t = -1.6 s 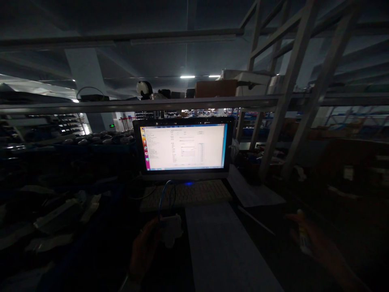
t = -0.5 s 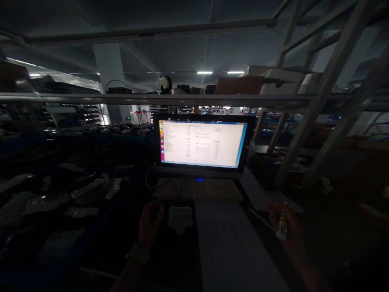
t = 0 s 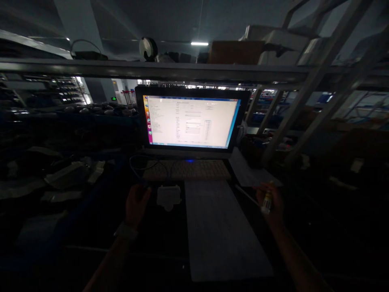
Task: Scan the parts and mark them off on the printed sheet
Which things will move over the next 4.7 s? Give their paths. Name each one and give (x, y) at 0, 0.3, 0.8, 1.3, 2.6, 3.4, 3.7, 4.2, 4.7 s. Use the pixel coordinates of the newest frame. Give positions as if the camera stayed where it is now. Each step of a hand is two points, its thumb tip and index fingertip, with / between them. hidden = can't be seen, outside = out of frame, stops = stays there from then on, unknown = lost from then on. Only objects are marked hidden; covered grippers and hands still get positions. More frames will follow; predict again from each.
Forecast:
yellow and white marker pen: (267, 200) (268, 201) (271, 201) (272, 202) (276, 202) (275, 202) stops
right hand: (256, 190)/(260, 185) (259, 191)/(260, 186) (261, 192)/(261, 188) stops

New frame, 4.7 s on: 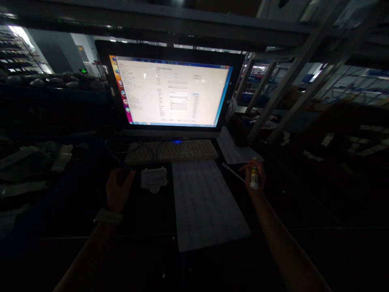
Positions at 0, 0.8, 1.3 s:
yellow and white marker pen: (254, 176) (214, 165) (212, 167)
right hand: (247, 167)/(248, 164) (199, 168)/(202, 170) (198, 171)/(202, 173)

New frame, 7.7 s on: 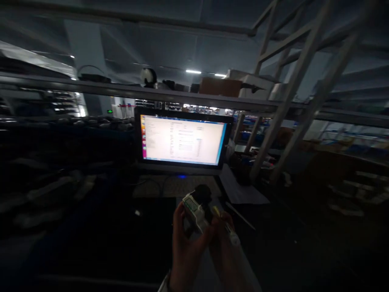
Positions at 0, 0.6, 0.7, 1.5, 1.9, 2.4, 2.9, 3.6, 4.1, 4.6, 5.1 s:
yellow and white marker pen: hidden (218, 204) (222, 197) (232, 195) (232, 196) (233, 195) stops
white plastic electronic module: (196, 209) (160, 212) (162, 211) (167, 206) stops
left hand: (208, 225)/(187, 202) (161, 222)/(165, 200) (161, 224)/(163, 203) (160, 222)/(163, 213) (163, 225)/(166, 216) (163, 219)/(165, 210) stops

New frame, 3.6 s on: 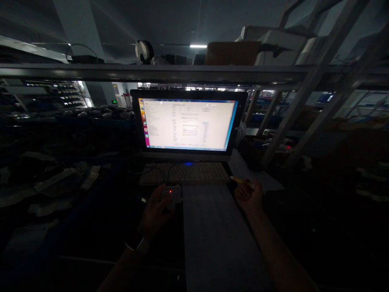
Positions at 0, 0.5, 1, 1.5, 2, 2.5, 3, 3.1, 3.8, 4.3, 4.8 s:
yellow and white marker pen: (244, 182) (245, 184) (245, 185) (246, 185) (247, 185) (246, 185) (246, 185) (246, 185) (245, 185) (246, 185) (264, 187)
blue cable with connector: (143, 174) (143, 174) (143, 174) (143, 174) (143, 174) (143, 174) (143, 174) (143, 174) (143, 174) (134, 172) (160, 164)
left hand: (170, 206)/(172, 198) (171, 206)/(172, 197) (170, 206)/(172, 197) (171, 206)/(172, 198) (170, 207)/(172, 198) (170, 207)/(172, 198) (170, 207)/(172, 197) (170, 207)/(173, 196) (145, 199)/(130, 199) (148, 194)/(144, 187) (162, 190)/(161, 181)
right hand: (252, 178)/(246, 183) (248, 178)/(245, 184) (243, 178)/(245, 187) (245, 178)/(246, 186) (247, 178)/(245, 185) (246, 178)/(245, 185) (247, 178)/(244, 185) (247, 178)/(244, 185) (246, 178)/(243, 184) (248, 178)/(245, 185) (253, 178)/(254, 183)

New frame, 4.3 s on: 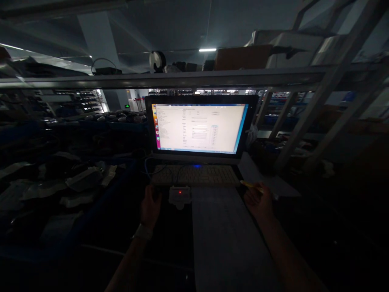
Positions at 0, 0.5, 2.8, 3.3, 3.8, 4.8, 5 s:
yellow and white marker pen: (258, 189) (277, 191) hidden hidden hidden (266, 202) (265, 200)
blue cable with connector: (147, 171) (171, 165) (177, 168) (177, 169) (176, 169) (153, 165) (153, 165)
left hand: (159, 193)/(156, 186) (172, 190)/(171, 181) (172, 193)/(175, 184) (172, 193)/(175, 184) (172, 193)/(175, 184) (167, 192)/(161, 184) (167, 192)/(161, 185)
right hand: (259, 182)/(257, 189) (265, 182)/(266, 187) unknown

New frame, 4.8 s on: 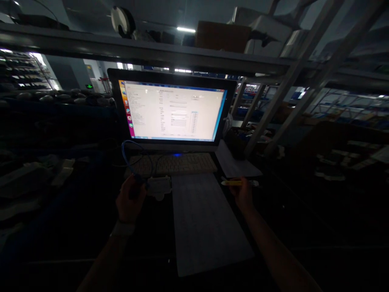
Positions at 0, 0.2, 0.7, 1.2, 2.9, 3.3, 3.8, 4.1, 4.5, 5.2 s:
yellow and white marker pen: (238, 183) (237, 182) (237, 183) (237, 182) (223, 188) stops
right hand: (241, 175)/(234, 181) (239, 174)/(233, 181) (239, 175)/(232, 180) (239, 174)/(231, 180) (219, 183)/(224, 188) (218, 184)/(222, 187) stops

